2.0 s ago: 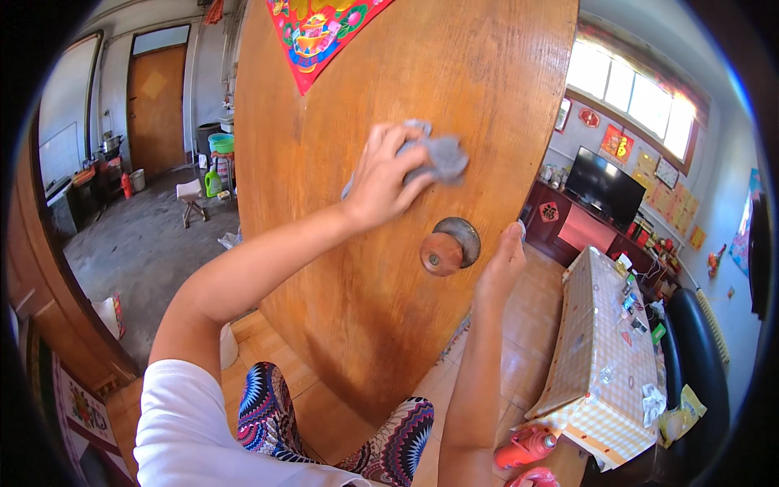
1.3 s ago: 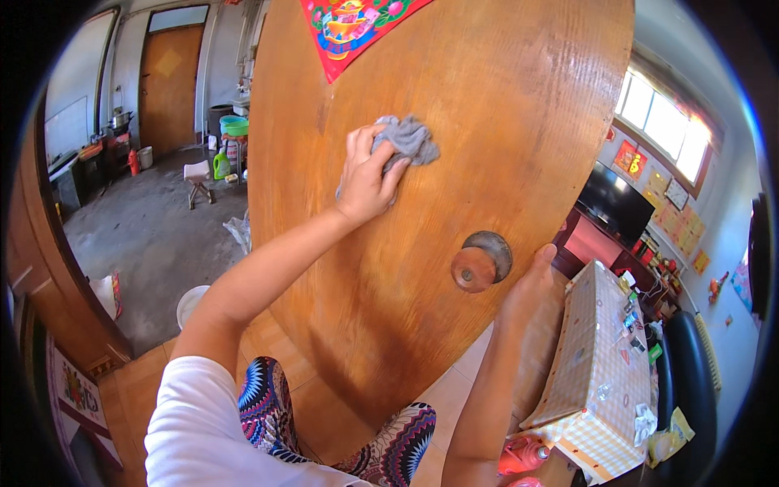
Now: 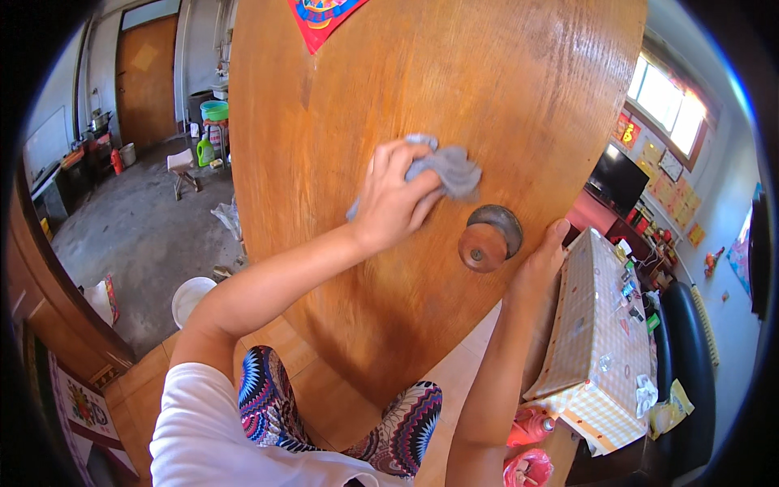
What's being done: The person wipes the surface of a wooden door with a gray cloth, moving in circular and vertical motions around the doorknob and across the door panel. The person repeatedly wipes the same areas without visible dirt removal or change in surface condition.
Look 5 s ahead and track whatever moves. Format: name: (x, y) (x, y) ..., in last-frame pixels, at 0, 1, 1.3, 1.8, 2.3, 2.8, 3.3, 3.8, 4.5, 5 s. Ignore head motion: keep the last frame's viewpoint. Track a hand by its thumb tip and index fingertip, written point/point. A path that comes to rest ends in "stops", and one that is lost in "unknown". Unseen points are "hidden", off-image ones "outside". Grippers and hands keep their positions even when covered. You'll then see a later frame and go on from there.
gray cloth: (441, 170) (482, 146) (465, 166) (436, 206) (402, 339) (383, 355) (468, 306) (452, 301) (464, 289) (448, 313)
left hand: (441, 177)/(443, 162) (481, 155)/(483, 135) (469, 168)/(467, 150) (434, 224)/(436, 212) (393, 314)/(408, 301) (384, 343)/(386, 320) (400, 400)/(415, 386) (371, 368)/(377, 361) (288, 329)/(289, 325) (290, 328)/(290, 327)
right hand: (564, 222)/(530, 214) (556, 213)/(529, 235) (557, 215)/(531, 237) (564, 229)/(538, 223) (416, 342)/(432, 325) (400, 343)/(409, 329) (459, 307)/(471, 285) (455, 320)/(442, 289) (468, 302)/(460, 268) (457, 319)/(446, 286)

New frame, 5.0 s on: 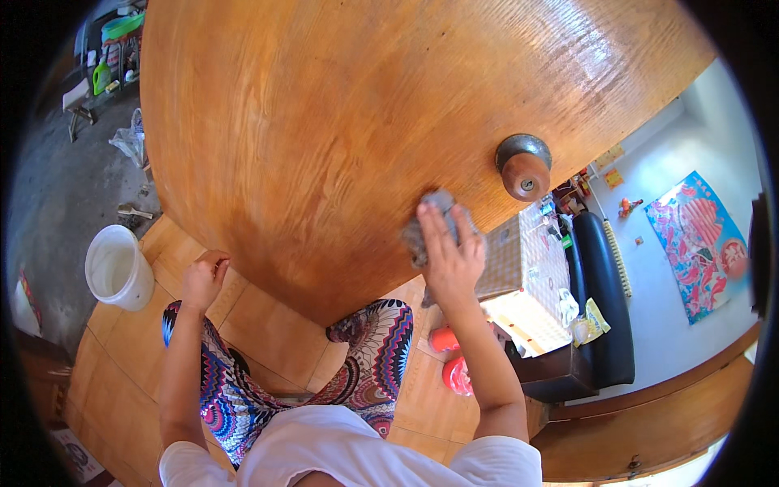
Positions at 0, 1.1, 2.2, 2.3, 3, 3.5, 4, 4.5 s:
gray cloth: (433, 229) (410, 211) (416, 147) (423, 135) (409, 142) (400, 152) (367, 188) (415, 111)
left hand: (226, 263)/(225, 261) (231, 280)/(229, 278) (345, 261)/(360, 230) (357, 255)/(369, 217) (400, 183)/(397, 109) (417, 168)/(438, 142) (375, 194)/(398, 181) (426, 112)/(437, 102)
right hand: (441, 236)/(433, 201) (406, 207)/(393, 175) (398, 134)/(454, 95) (400, 127)/(460, 89) (396, 111)/(440, 76) (503, 229)/(511, 215) (515, 193)/(491, 166) (509, 193)/(482, 167)

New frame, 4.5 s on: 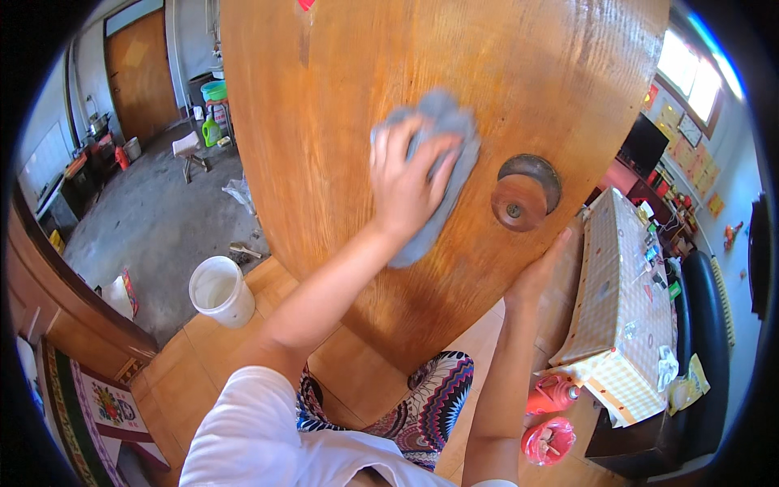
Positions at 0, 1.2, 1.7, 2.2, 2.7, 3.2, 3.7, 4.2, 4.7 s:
gray cloth: (433, 161) (508, 75) (484, 108) (489, 86) (475, 112) (544, 87) (545, 20) (563, 24) (533, 90)
left hand: (448, 160)/(450, 148) (541, 16)/(547, 6) (500, 82)/(515, 74) (508, 43)/(517, 32) (499, 114)/(511, 97) (551, 80)/(574, 69) unknown
right hand: (565, 234)/(542, 210) (559, 232)/(531, 208) (553, 229)/(524, 210) (550, 228)/(521, 211) (552, 229)/(518, 215) (538, 229)/(510, 245) (532, 228)/(504, 242) (541, 233)/(509, 241) (536, 235)/(508, 229)

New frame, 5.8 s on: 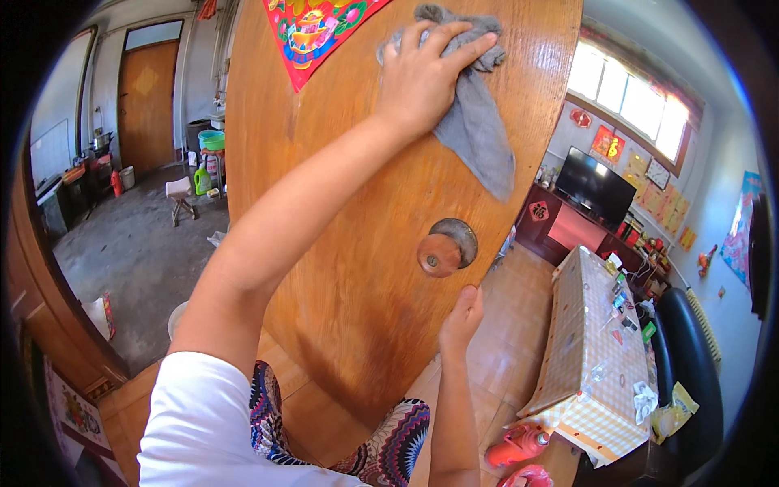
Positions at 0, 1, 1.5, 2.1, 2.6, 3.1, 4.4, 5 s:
gray cloth: (465, 97) (357, 210) (372, 134) (354, 172) (343, 256) (363, 137) (346, 215) (360, 168)
left hand: (449, 72)/(489, 51) (361, 214)/(381, 192) (383, 125)/(397, 95) (361, 164)/(377, 136) (354, 254)/(367, 232) (371, 120)/(385, 93) (354, 206)/(366, 188) (372, 151)/(386, 130)
right hand: (469, 285)/(459, 285) (485, 290)/(468, 301) (488, 293)/(469, 295) (501, 296)/(490, 285) (506, 298)/(502, 285) (503, 297)/(498, 282) (490, 292)/(475, 284) (489, 294)/(472, 285)

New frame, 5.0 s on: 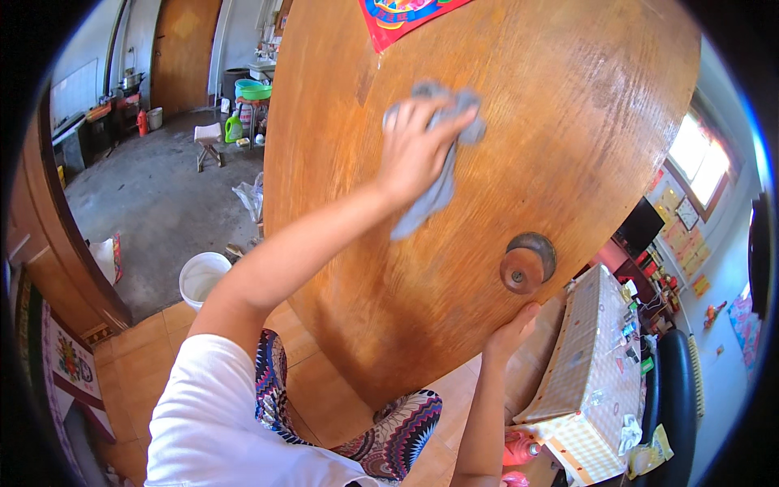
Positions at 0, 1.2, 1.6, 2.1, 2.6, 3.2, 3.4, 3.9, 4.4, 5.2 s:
gray cloth: (436, 149) (432, 169) (430, 157) (455, 114) (444, 228) (459, 212) (510, 170) (417, 308) (480, 349) (496, 320)
left hand: (451, 132)/(473, 115) (438, 152)/(467, 138) (436, 137)/(459, 121) (464, 84)/(483, 67) (461, 226)/(490, 217) (479, 213)/(511, 215) (524, 155)/(557, 139) (414, 325)/(444, 316) (447, 385)/(448, 326) (301, 314)/(306, 308)
right hand: (536, 306)/(516, 291) (536, 305)/(514, 295) (536, 305)/(512, 295) (539, 306)/(515, 296) (536, 304)/(514, 294) (532, 302)/(511, 297) (534, 303)/(513, 296) (507, 323)/(511, 315) (499, 362)/(523, 334) (499, 328)/(495, 304)

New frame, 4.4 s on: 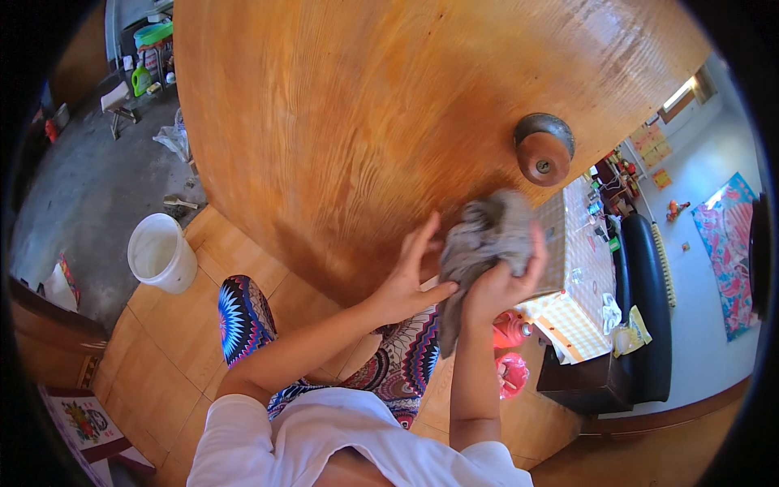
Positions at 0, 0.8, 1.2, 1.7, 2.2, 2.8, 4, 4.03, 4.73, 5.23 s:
gray cloth: (482, 246) (494, 212) (490, 217) (439, 237) (426, 251) (432, 241) (423, 162) (445, 130) (508, 35) (363, 151)
left hand: (453, 290)/(438, 224) (265, 249)/(269, 240) (249, 239)/(253, 233) (246, 241)/(251, 234) (246, 241)/(252, 234) (251, 242)/(256, 236) (247, 242)/(253, 237) (247, 242)/(253, 238) (260, 247)/(262, 243) (257, 253)/(252, 229)
right hand: (504, 258)/(528, 227) (496, 219)/(491, 195) (488, 223)/(480, 199) (450, 247)/(438, 232) (437, 258)/(423, 243) (450, 249)/(443, 228) (447, 146)/(433, 117) (475, 111)/(461, 73) outside (363, 127)/(349, 115)

